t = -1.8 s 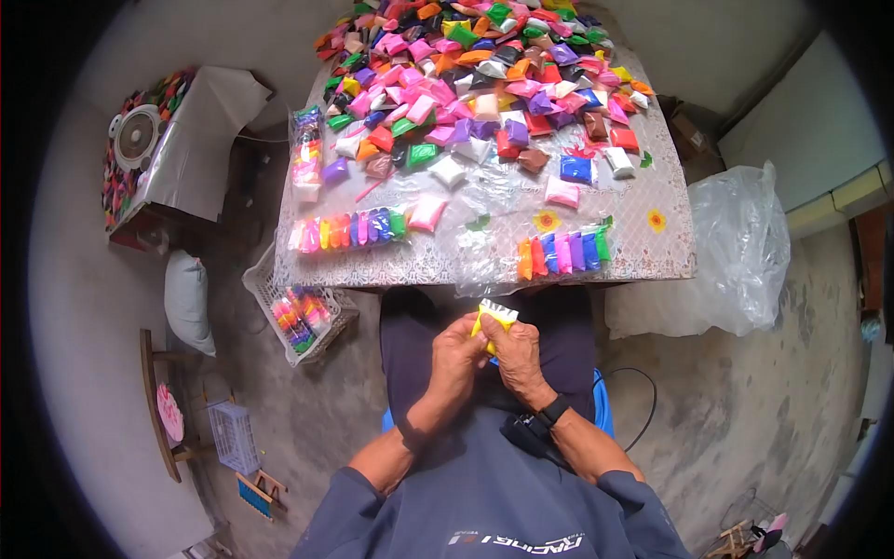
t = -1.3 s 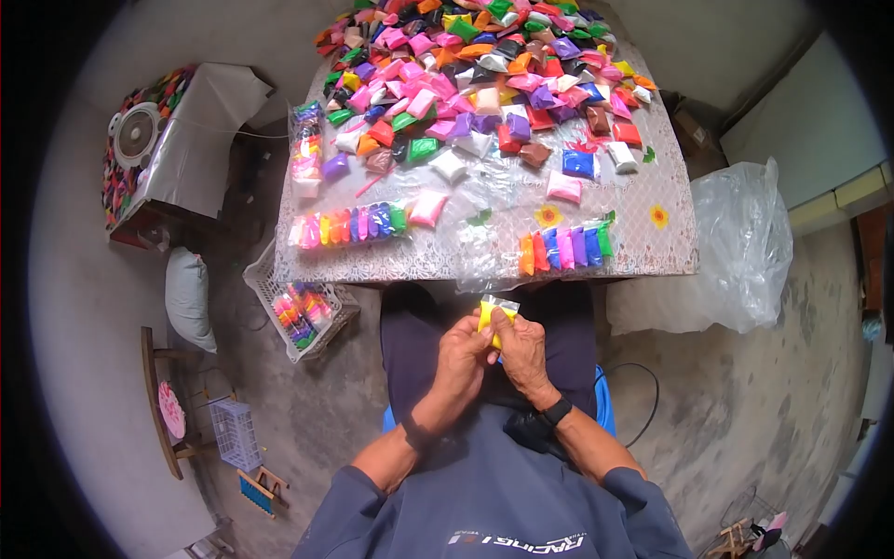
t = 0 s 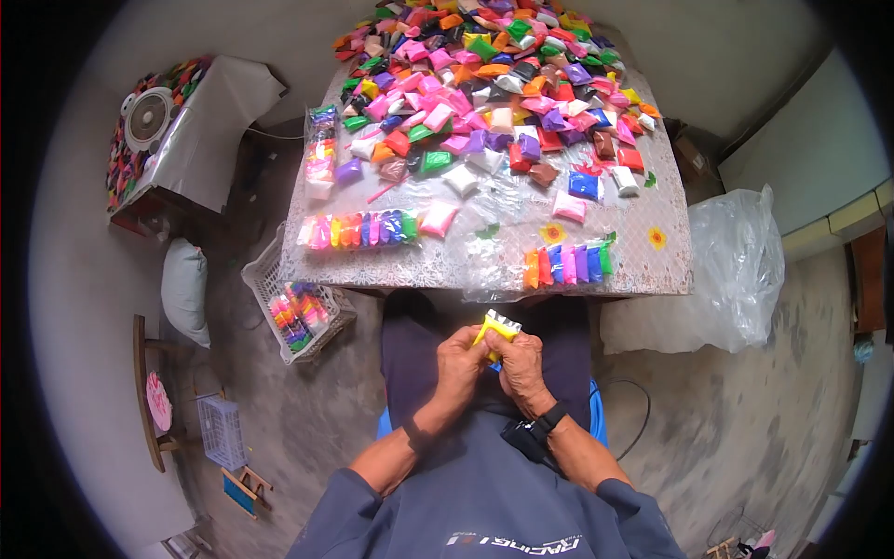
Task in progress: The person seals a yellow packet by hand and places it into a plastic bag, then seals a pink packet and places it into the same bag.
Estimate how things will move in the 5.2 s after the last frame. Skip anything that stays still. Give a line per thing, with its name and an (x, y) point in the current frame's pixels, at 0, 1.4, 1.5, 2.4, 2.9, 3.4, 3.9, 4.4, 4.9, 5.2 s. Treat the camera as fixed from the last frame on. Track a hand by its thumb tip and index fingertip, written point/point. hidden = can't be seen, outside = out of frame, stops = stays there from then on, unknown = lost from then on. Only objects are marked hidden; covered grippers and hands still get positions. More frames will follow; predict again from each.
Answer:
yellow clay packet: (497, 331) (475, 349) (477, 350) (469, 349) (473, 353) (480, 353) (485, 344) (493, 343) (488, 343) (485, 348)
left hand: (489, 333)/(492, 332) (465, 333)/(474, 329) (465, 334)/(474, 329) (474, 332)/(479, 332) (472, 334)/(477, 334) (487, 335)/(484, 336) (487, 343)/(492, 335) (489, 353)/(494, 343) (486, 347)/(492, 348) (483, 350)/(485, 344)
right hand: (491, 329)/(483, 327) (474, 347)/(461, 343) (477, 347)/(464, 343) (469, 338)/(459, 346) (480, 346)/(468, 359) (483, 357)/(477, 369) stops

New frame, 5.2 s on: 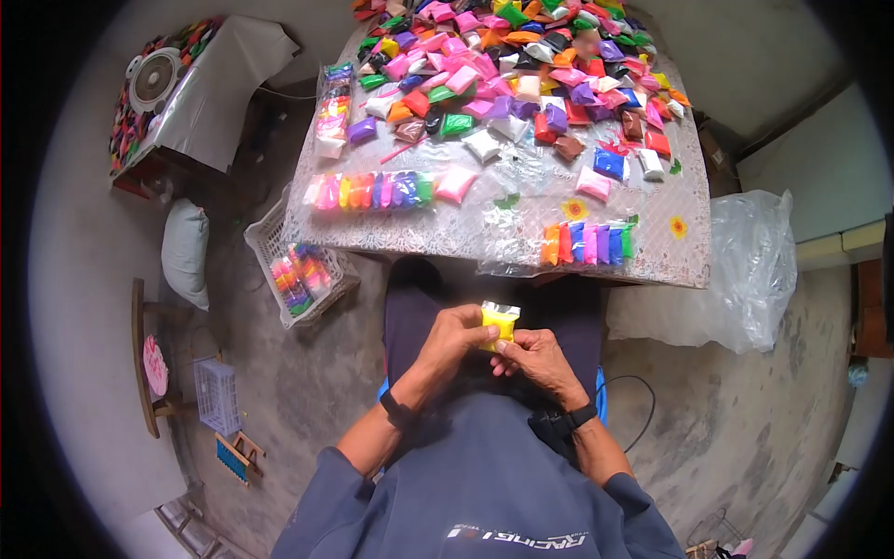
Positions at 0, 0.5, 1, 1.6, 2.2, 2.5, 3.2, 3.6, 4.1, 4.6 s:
right hand: (498, 338)/(493, 351) (497, 331)/(493, 342) (498, 343)/(498, 346) (514, 325)/(514, 320) (516, 330)/(516, 329) (509, 328)/(515, 335) (510, 324)/(508, 324) (504, 323)/(506, 319) (501, 329)/(502, 332) (502, 333)/(505, 333)

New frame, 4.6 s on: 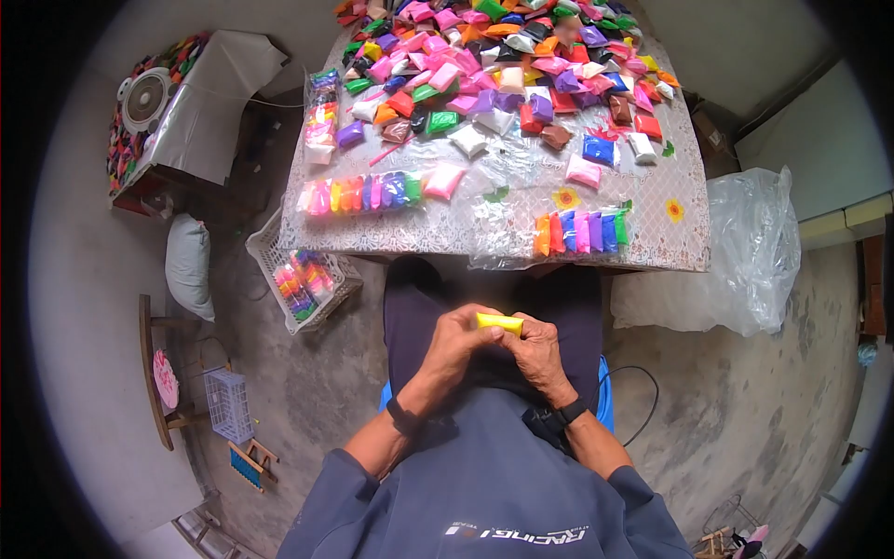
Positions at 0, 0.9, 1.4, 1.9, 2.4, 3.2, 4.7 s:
left hand: (500, 327)/(498, 315) (497, 322)/(500, 315) (489, 302)/(492, 300) (497, 307)/(500, 305) (496, 324)/(496, 307) (492, 330)/(492, 315) (491, 310)/(492, 308)
right hand: (495, 327)/(499, 327) (496, 327)/(494, 322) (498, 314)/(495, 319) (501, 317)/(500, 328) (504, 315)/(512, 332) (502, 327)/(499, 324) (511, 318)/(504, 322)

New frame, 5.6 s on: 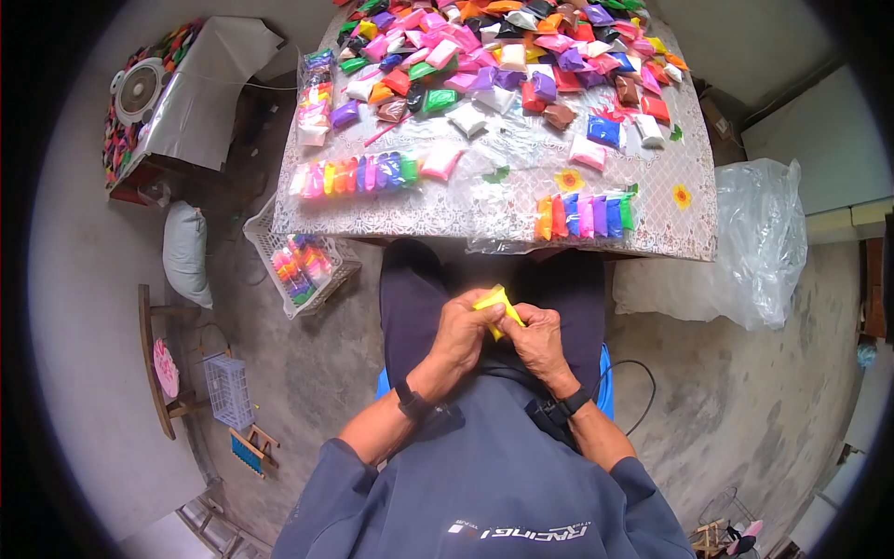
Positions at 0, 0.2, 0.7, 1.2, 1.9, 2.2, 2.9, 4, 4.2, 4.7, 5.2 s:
left hand: (501, 304)/(500, 293) (501, 302)/(499, 295) (496, 298)/(495, 298) (479, 274)/(496, 293) (484, 295)/(495, 296) (484, 285)/(496, 294) (480, 286)/(484, 292) (491, 293)/(493, 292) (491, 287)/(495, 289) (493, 290)/(496, 291) (497, 295)/(497, 294)
right hand: (497, 311)/(501, 320) (498, 312)/(502, 319) (495, 320)/(500, 325) (501, 321)/(500, 325) (499, 317)/(496, 319) (500, 309)/(494, 321) (484, 312)/(479, 319) (493, 305)/(487, 311) (494, 305)/(487, 309) (495, 307)/(486, 313) (489, 309)/(479, 312)

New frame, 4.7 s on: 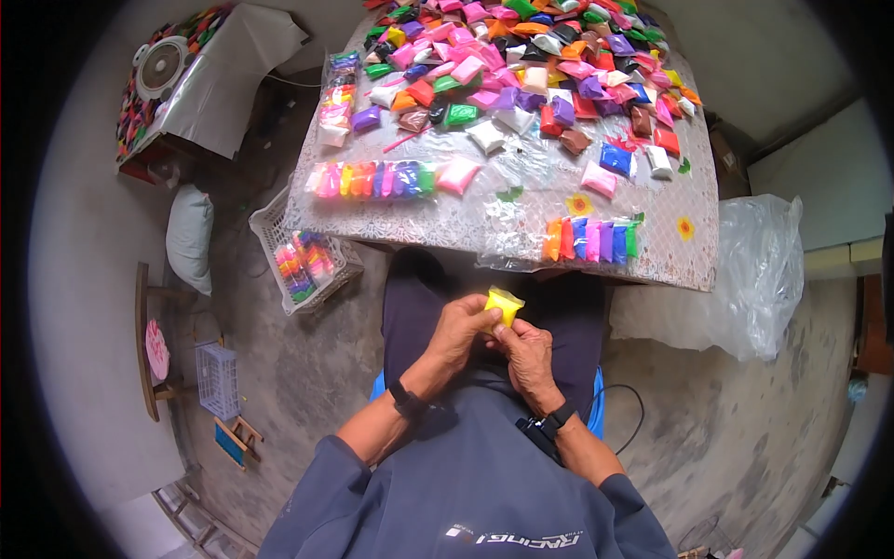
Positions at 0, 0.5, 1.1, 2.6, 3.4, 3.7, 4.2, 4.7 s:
yellow clay packet: (503, 306) (493, 310) (490, 324) (504, 322) (555, 206) (545, 194) (534, 217) (530, 214)
left hand: (499, 304)/(501, 305) (502, 309)/(502, 309) (485, 299)/(485, 302) (505, 314)/(507, 306) (509, 302)/(512, 287) (530, 320)/(533, 311) (540, 307)/(542, 298) (526, 283)/(527, 266)
right hand: (499, 321)/(489, 326) (493, 323)/(483, 325) (491, 328)/(485, 335) (511, 331)/(506, 330) (569, 190)/(576, 207) (550, 178)/(564, 187) (540, 199)/(554, 197) (535, 197)/(549, 196)

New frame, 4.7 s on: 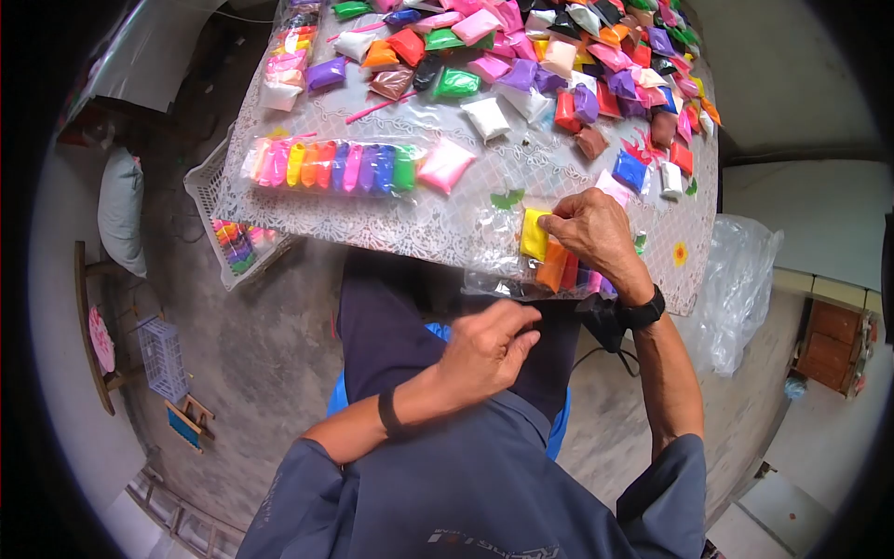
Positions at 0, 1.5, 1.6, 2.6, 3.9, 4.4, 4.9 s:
yellow clay packet: (535, 235) (534, 263) (534, 264) (528, 267) (548, 264) stops
left hand: (530, 331)/(533, 311) (506, 255)/(501, 251) (506, 253)/(502, 250) (510, 291)/(526, 293) (526, 279)/(560, 236) (531, 282)/(555, 225) (559, 291)/(547, 233)
right hand: (547, 217)/(560, 213) (544, 238)/(551, 230) (545, 241)/(549, 229) (524, 245)/(546, 230) (614, 319)/(618, 303) (624, 317)/(642, 294) (623, 305)/(648, 259)

